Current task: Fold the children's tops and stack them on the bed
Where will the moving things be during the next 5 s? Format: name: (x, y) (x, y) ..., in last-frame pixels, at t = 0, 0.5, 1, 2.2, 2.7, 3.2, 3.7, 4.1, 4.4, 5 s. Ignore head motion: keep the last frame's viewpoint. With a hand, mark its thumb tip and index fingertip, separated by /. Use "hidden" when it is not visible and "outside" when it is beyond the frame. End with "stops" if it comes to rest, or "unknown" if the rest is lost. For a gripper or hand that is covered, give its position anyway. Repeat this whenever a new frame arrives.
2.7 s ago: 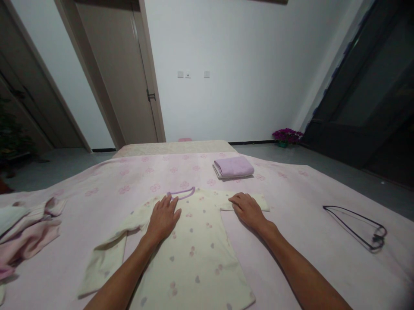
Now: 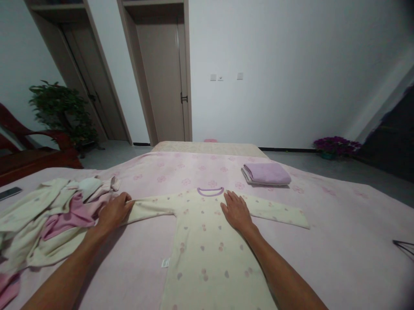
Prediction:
cream patterned children's top with purple collar: (211, 241) (213, 242) (213, 242) (213, 238) (214, 230) stops
left hand: (132, 203)/(130, 204) (202, 205)/(201, 197) (206, 214)/(205, 201) (180, 192)/(176, 194) (180, 186)/(177, 187) (208, 212)/(205, 198) (199, 238)/(201, 217) (177, 215)/(179, 217) (157, 204)/(154, 210) (130, 205)/(123, 206)

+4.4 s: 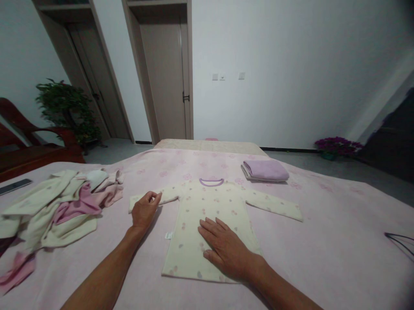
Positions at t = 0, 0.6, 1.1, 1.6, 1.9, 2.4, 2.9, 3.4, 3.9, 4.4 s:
left hand: (160, 194)/(157, 201) (135, 196)/(128, 197) (132, 193)/(130, 191) (170, 198)/(173, 196) (163, 201)/(164, 202) (156, 195)/(156, 195) (156, 192)/(154, 191) (162, 197)/(162, 195) (155, 197)/(157, 198) (152, 198)/(155, 198)

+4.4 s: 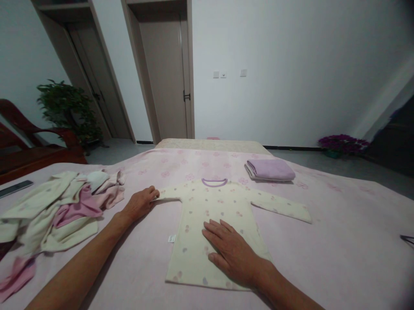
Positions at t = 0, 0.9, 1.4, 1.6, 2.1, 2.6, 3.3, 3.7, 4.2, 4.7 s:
left hand: (153, 199)/(157, 199) (164, 213)/(168, 202) (169, 197)/(172, 194) (175, 202)/(176, 194) (171, 201)/(170, 191) (171, 201)/(169, 190) (170, 200)/(169, 191) (170, 200)/(169, 191) (172, 198)/(174, 194) (210, 192)/(206, 182)
right hand: (212, 257)/(202, 232) (212, 257)/(202, 232) (212, 257)/(202, 232) (212, 258)/(202, 233) (232, 195)/(233, 187) (247, 192)/(248, 185) (267, 216)/(266, 204) (265, 218)/(265, 206) (267, 217)/(264, 207) (226, 191)/(230, 182)

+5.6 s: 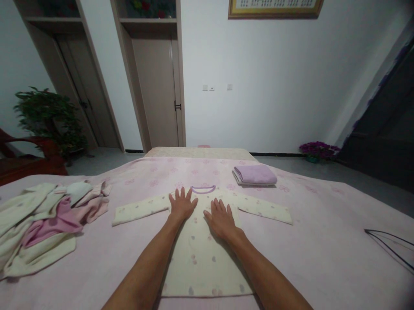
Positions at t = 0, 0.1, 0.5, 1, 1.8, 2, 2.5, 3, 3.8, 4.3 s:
cream patterned children's top with purple collar: (204, 234) (204, 234) (204, 234) (204, 234) (201, 233) (202, 236) (204, 233) (211, 234) (215, 234) (212, 232)
left hand: (197, 199)/(190, 189) (196, 200)/(190, 191) (176, 208)/(172, 197) (128, 210)/(125, 205) (161, 199)/(159, 199) (197, 226)/(197, 219) (158, 250)/(153, 252) (166, 249)/(167, 249) (185, 220)/(188, 210) (185, 203)/(189, 193)

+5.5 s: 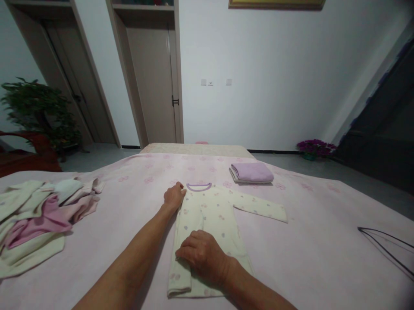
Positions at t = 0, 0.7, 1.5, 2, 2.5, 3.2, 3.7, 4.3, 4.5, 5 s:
left hand: (184, 191)/(182, 188) (177, 192)/(178, 185) (181, 190)/(182, 182) (191, 199)/(188, 190) (201, 222)/(198, 207) (204, 248)/(203, 226) (206, 264)/(208, 234) (206, 263)/(210, 236) (206, 261)/(209, 237) (213, 207)/(214, 204)
right hand: (181, 254)/(180, 258) (180, 258)/(180, 261) (180, 265)/(180, 267) (182, 270)/(179, 273) (211, 218)/(206, 207) (206, 222)/(202, 209) (210, 220)/(203, 214) (280, 210)/(285, 202) (280, 209)/(283, 206) (232, 199)/(230, 197)

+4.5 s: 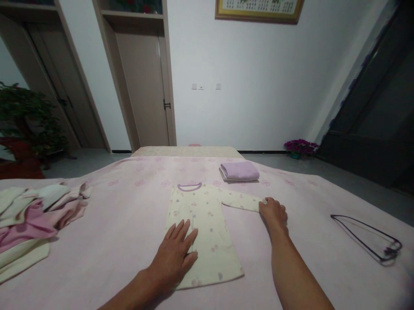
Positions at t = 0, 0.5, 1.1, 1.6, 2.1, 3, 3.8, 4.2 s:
cream patterned children's top with purple collar: (197, 229) (197, 230) (195, 232) (189, 230) (187, 231) (191, 229) stops
left hand: (194, 254)/(198, 232) (199, 202)/(201, 200) (191, 191)/(189, 188) (182, 180)/(179, 177) (186, 191)/(190, 185) (210, 236)/(212, 238) (205, 248)/(208, 243) (206, 277)/(210, 250)
right hand: (263, 203)/(267, 200) (218, 194)/(217, 193) (226, 225)/(226, 220) (213, 228)/(208, 217) (209, 217)/(206, 213) (207, 191)/(204, 187) (204, 191)/(203, 188) (202, 200)/(203, 190)

